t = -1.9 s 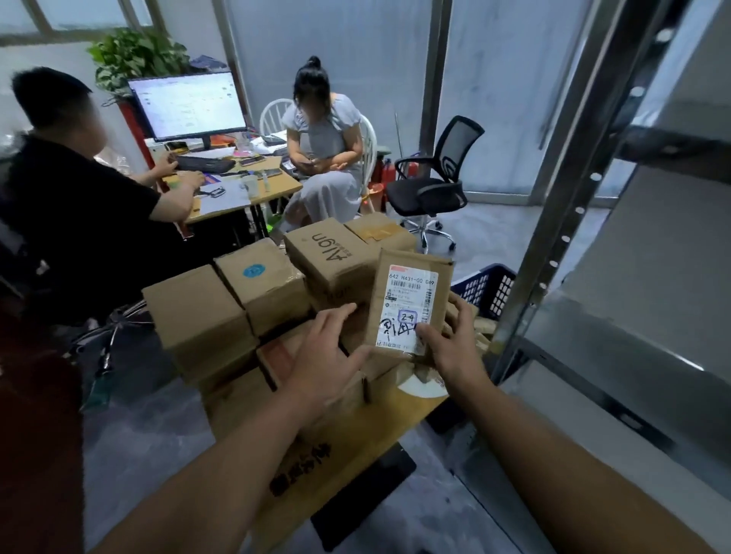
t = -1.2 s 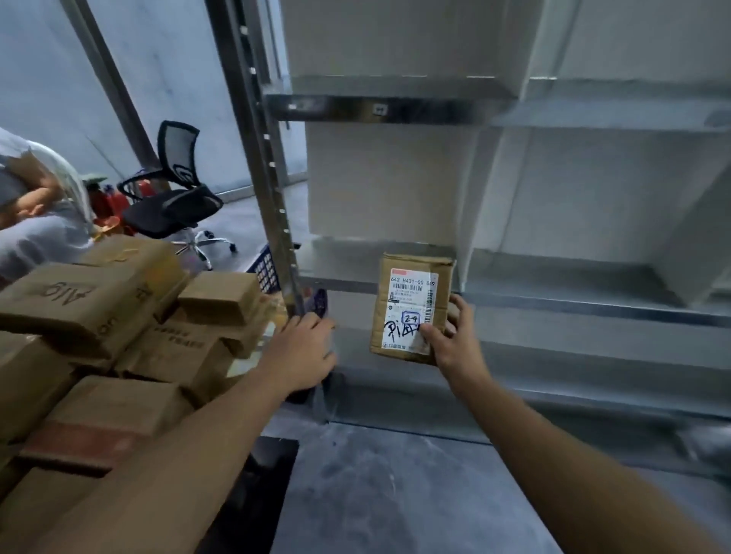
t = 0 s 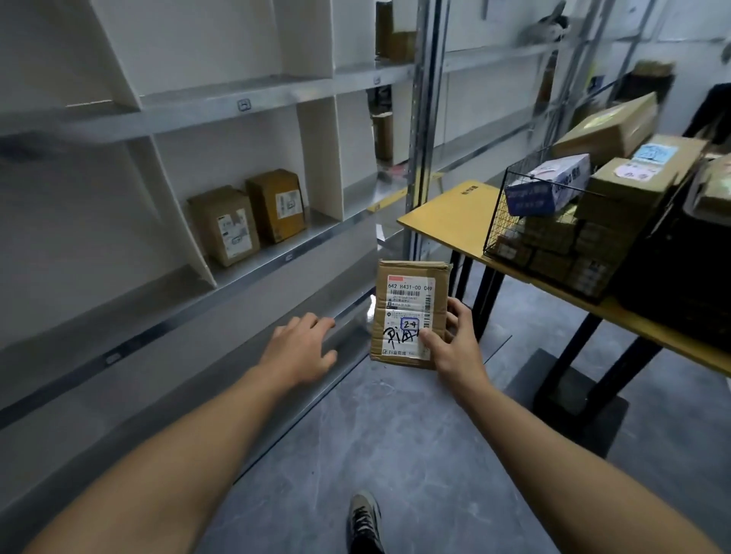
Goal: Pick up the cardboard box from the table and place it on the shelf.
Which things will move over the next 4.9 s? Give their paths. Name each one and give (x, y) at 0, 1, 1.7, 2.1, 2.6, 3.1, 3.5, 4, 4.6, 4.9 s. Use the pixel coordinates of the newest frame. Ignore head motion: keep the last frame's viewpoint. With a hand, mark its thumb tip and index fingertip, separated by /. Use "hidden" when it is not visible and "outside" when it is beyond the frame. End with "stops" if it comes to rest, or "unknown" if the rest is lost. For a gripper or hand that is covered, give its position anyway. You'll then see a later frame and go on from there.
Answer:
taped cardboard box with red-logo label and black scribble: (410, 313) (405, 210) (362, 195) (344, 195) (339, 200) (336, 202) (331, 199) stops
left hand: (337, 347)/(334, 318) (375, 213)/(368, 204) (363, 205)/(353, 196) (363, 197)/(352, 189) (361, 198)/(352, 190) (361, 197)/(351, 189) (362, 197)/(352, 190) (358, 199)/(349, 192) (355, 207)/(344, 200) (346, 232)/(332, 226)
right hand: (423, 329)/(441, 297) (418, 200)/(426, 182) (381, 181)/(382, 167) (366, 177)/(365, 165) (363, 184)/(362, 169) (359, 188)/(358, 172) (354, 189)/(353, 172) (351, 190)/(350, 175) (370, 191)/(366, 187) (362, 217)/(356, 216)

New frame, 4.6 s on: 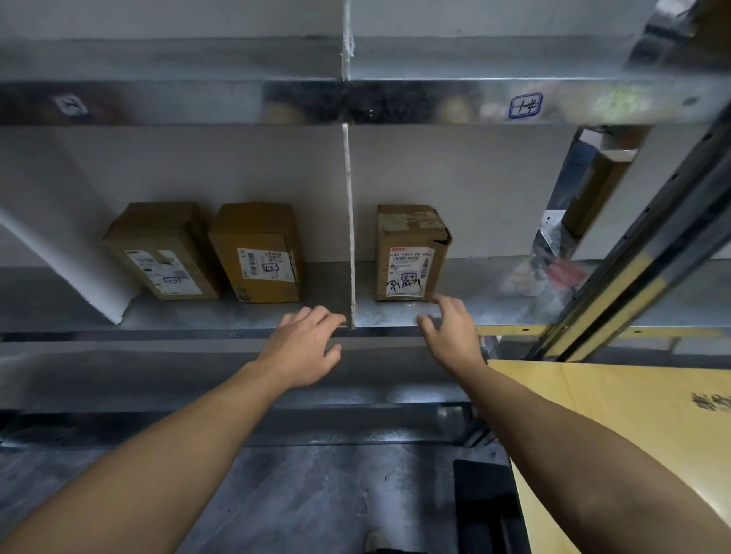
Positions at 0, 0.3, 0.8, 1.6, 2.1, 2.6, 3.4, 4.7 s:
left hand: (343, 340)/(346, 310) (252, 392)/(258, 357) outside outside outside outside outside outside
right hand: (422, 315)/(432, 297) (333, 370)/(343, 352) outside/(22, 470) outside outside outside outside outside

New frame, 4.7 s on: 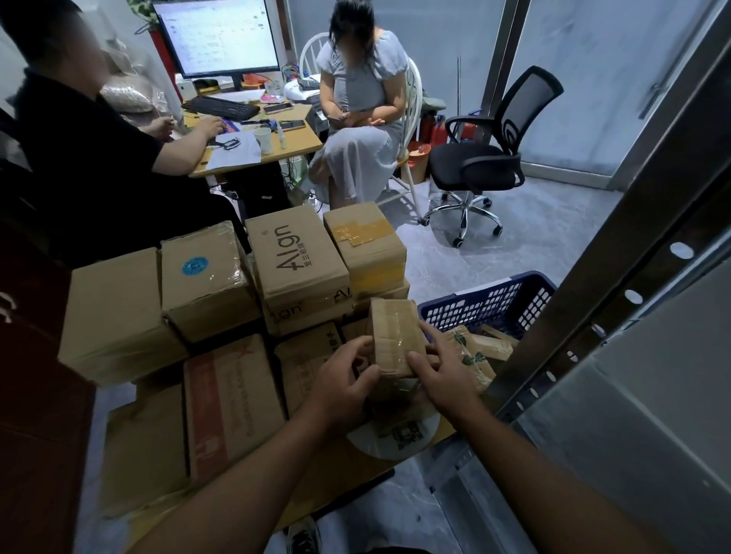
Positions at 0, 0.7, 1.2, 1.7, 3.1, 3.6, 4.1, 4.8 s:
small cardboard box with yellow-logo label and circled number: (396, 339) (400, 348) (396, 356) (399, 346) (411, 355) (418, 470) outside hidden
left hand: (379, 362)/(375, 334) (386, 372)/(377, 339) (368, 351)/(358, 317) (372, 361)/(359, 319) (386, 385)/(382, 338) (370, 494)/(388, 440) outside unknown
right hand: (412, 354)/(418, 322) (420, 361)/(425, 341) (417, 358)/(419, 330) (415, 334)/(429, 307) (411, 383)/(449, 344) (412, 493)/(469, 478) outside unknown

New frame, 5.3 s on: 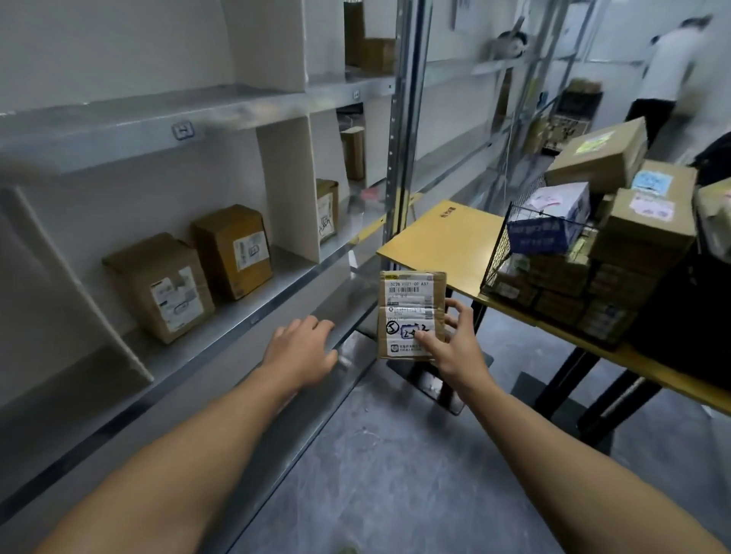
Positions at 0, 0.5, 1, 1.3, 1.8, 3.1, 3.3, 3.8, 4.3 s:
small cardboard box with yellow-logo label and circled number: (412, 315) (405, 227) (380, 193) (365, 186) (358, 187) (351, 195) (351, 195) hidden hidden
left hand: (336, 348)/(332, 323) (363, 260)/(358, 249) (360, 225)/(349, 220) (354, 224)/(344, 218) (353, 222)/(341, 220) (341, 270)/(326, 262) (307, 332)/(283, 328) outside unknown
right hand: (416, 334)/(440, 302) (408, 248)/(425, 226) (383, 212)/(387, 193) (365, 204)/(367, 186) (361, 206)/(361, 192) (356, 256)/(349, 253) (329, 307)/(316, 300) outside outside

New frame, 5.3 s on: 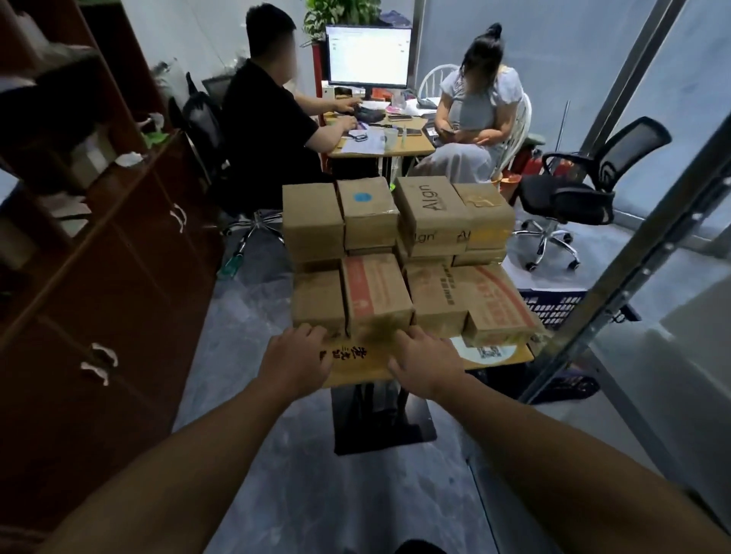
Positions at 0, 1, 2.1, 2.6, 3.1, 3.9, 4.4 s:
brown cardboard box with white label marked 1-3: (318, 300) (318, 308) (311, 321) (309, 320) (304, 318) (312, 321) (310, 323)
left hand: (330, 351)/(323, 337) (307, 284)/(298, 272) (276, 316)/(282, 314) (273, 316)/(279, 310) (277, 313)/(278, 302) (285, 322)/(287, 311) (281, 327)/(282, 311)
right hand: (388, 355)/(397, 342) (325, 281)/(328, 274) (310, 322)/(323, 303) (317, 324)/(329, 305) (311, 319)/(320, 307) (322, 322)/(326, 303) (323, 319)/(332, 313)

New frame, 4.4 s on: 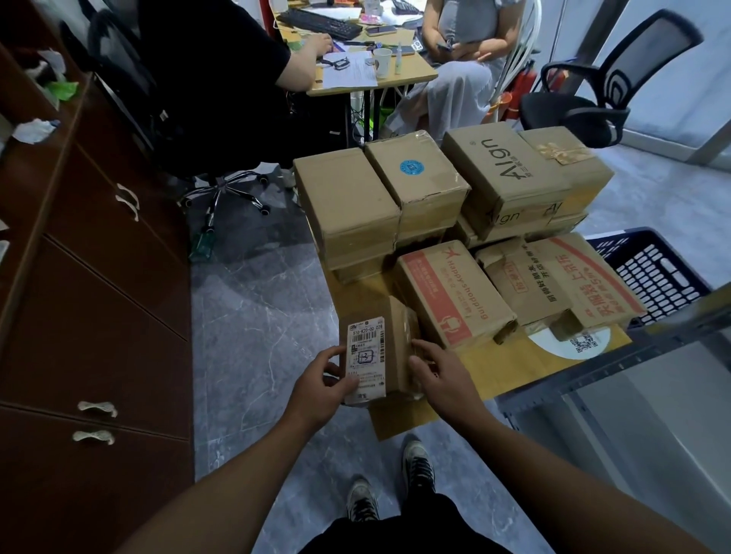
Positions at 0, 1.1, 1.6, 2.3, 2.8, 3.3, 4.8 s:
brown cardboard box with white label marked 1-3: (379, 351) (376, 353) (513, 361) hidden hidden hidden hidden
left hand: (355, 372)/(346, 347) (360, 381)/(345, 343) (476, 398)/(474, 339) unknown
right hand: (411, 355)/(411, 338) (388, 376)/(410, 345) (514, 393)/(556, 357) unknown

